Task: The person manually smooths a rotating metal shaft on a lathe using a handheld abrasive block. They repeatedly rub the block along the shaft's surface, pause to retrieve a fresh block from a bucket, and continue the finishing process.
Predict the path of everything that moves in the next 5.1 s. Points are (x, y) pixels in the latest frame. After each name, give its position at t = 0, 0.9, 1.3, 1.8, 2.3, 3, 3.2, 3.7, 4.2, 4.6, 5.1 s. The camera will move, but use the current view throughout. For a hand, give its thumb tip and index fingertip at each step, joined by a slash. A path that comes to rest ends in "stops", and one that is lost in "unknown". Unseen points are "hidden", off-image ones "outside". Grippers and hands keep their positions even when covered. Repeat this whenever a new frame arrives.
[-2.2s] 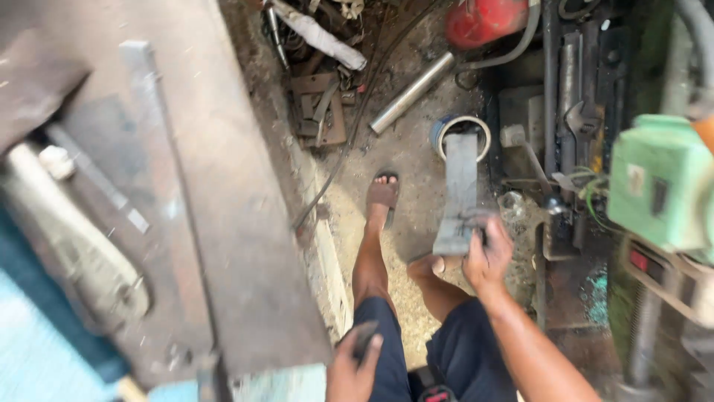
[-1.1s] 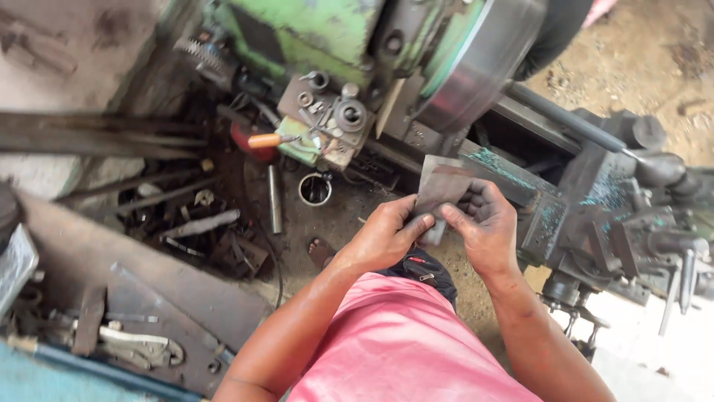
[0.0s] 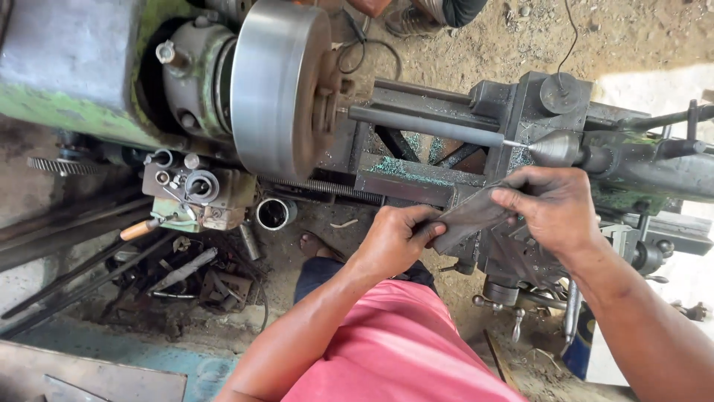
wide grey sandpaper sheet: (477, 212) (494, 126) (469, 145) (467, 143) hidden hidden hidden hidden hidden hidden (422, 145)
small dark sandpaper strip: (430, 227) (457, 163) (447, 161) (441, 155) (401, 186) (244, 292) (237, 312) (227, 340) hidden hidden hidden
left hand: (440, 224)/(444, 225) (476, 164)/(479, 166) (468, 158)/(468, 159) (468, 155)/(464, 153) (418, 186)/(416, 182) (256, 284)/(259, 287) (248, 305)/(249, 306) (233, 331)/(239, 333) (230, 335)/(239, 344) (234, 335)/(244, 340) (259, 354)/(271, 355)
right hand: (491, 192)/(497, 189) (489, 150)/(502, 113) (468, 162)/(483, 110) (481, 150)/(487, 149) (470, 144)/(475, 153) (447, 135)/(442, 146) (432, 133)/(428, 142) (395, 127)/(388, 139) (357, 121)/(361, 129) (397, 131)/(396, 138) (453, 142)/(445, 148)

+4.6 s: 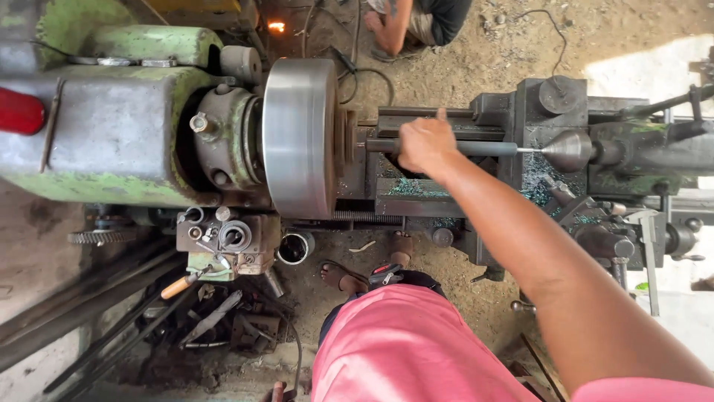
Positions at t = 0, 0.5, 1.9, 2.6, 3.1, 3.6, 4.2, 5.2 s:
wide grey sandpaper sheet: hidden (442, 163) (488, 153) (499, 148) (494, 149) (492, 149) (482, 151) (465, 155)
small dark sandpaper strip: hidden hidden outside (333, 399) (325, 391) (323, 391) (313, 381) (317, 386)
left hand: (281, 374)/(290, 378) (308, 390)/(319, 390) (326, 391)/(334, 393) (320, 387)/(328, 389) (315, 376)/(322, 381) (312, 373)/(320, 378) (302, 367)/(312, 371) (305, 373)/(316, 377)
right hand: (416, 153)/(416, 160) (472, 155)/(465, 163) (488, 174)/(512, 163) (491, 174)/(497, 141) (484, 164)/(507, 150) (506, 158)/(512, 163) (489, 161)/(503, 162) (470, 169)/(485, 161)

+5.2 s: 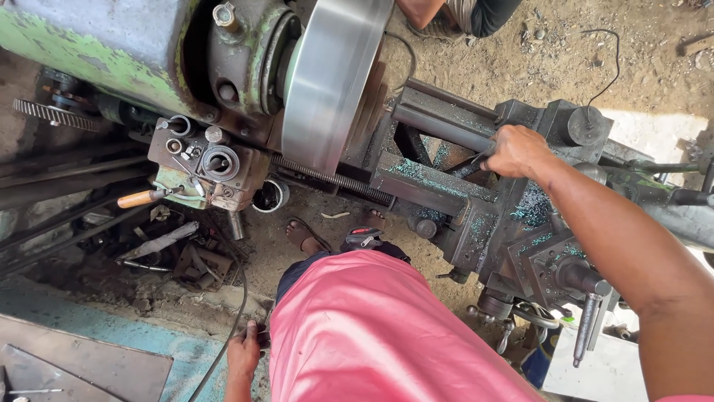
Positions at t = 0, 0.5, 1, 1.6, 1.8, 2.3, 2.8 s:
wide grey sandpaper sheet: (484, 154) (478, 154) (470, 153) (456, 146) (450, 145) (437, 135) (420, 127)
right hand: (484, 170)/(503, 167) (475, 172)/(497, 166) (467, 170)/(489, 168) (453, 166)/(475, 166) (448, 164)/(463, 150) (433, 158)/(452, 150) (416, 151)/(433, 148)

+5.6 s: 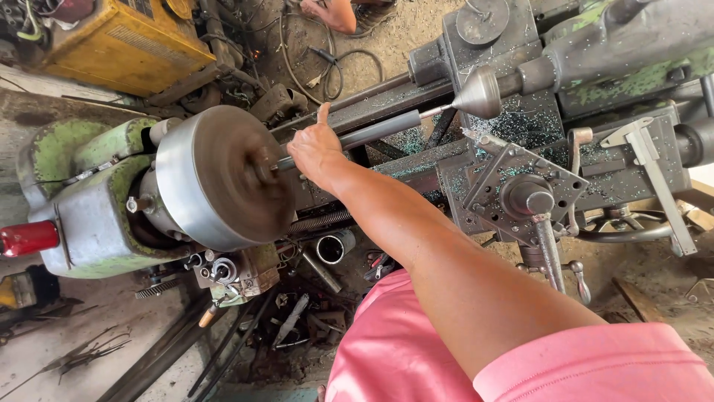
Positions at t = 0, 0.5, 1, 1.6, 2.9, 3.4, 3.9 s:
small dark sandpaper strip: hidden hidden hidden (357, 375) hidden hidden (329, 387)
right hand: (309, 147)/(311, 157) (341, 137)/(348, 151) (390, 132)/(392, 144) (417, 127)/(426, 134) (324, 145)/(333, 150) (313, 143)/(313, 152) (325, 156)/(328, 164)

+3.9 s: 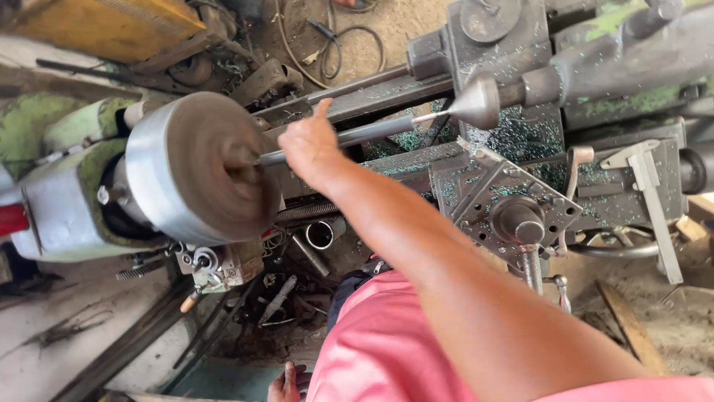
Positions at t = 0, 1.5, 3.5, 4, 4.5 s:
wide grey sandpaper sheet: hidden (374, 130) hidden (197, 381) outside
small dark sandpaper strip: (301, 379) (323, 352) outside (203, 385) (239, 311)
left hand: (289, 361)/(306, 368) (309, 342)/(321, 345) outside (185, 396)/(190, 388) outside
right hand: (303, 155)/(307, 164) (381, 149)/(384, 134) unknown

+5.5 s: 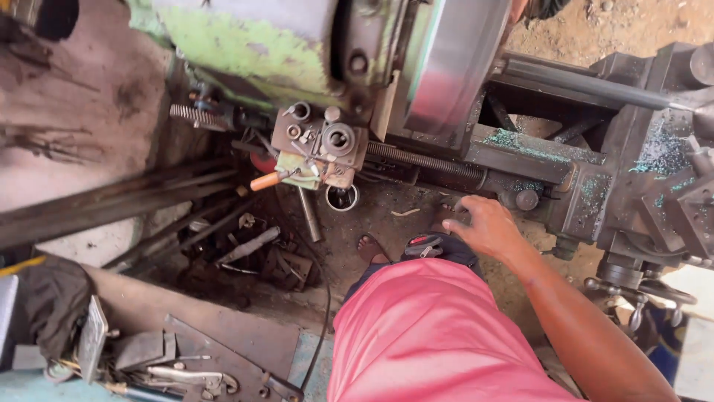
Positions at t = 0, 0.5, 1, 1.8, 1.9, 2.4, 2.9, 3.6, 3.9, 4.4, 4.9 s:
small dark sandpaper strip: (461, 217) (522, 209) (680, 140) (662, 124) (661, 124) (660, 121) (659, 121) (661, 119) (660, 118) (656, 119) (657, 125)
right hand: (446, 225)/(456, 213) (534, 209)/(529, 198) (686, 143)/(687, 141) (688, 114)/(687, 116) (687, 111)/(686, 115) (689, 102)/(684, 107) (689, 102)/(684, 106) (690, 101)/(683, 104) (689, 100)/(682, 103) (686, 100)/(678, 104) (685, 107)/(673, 111)

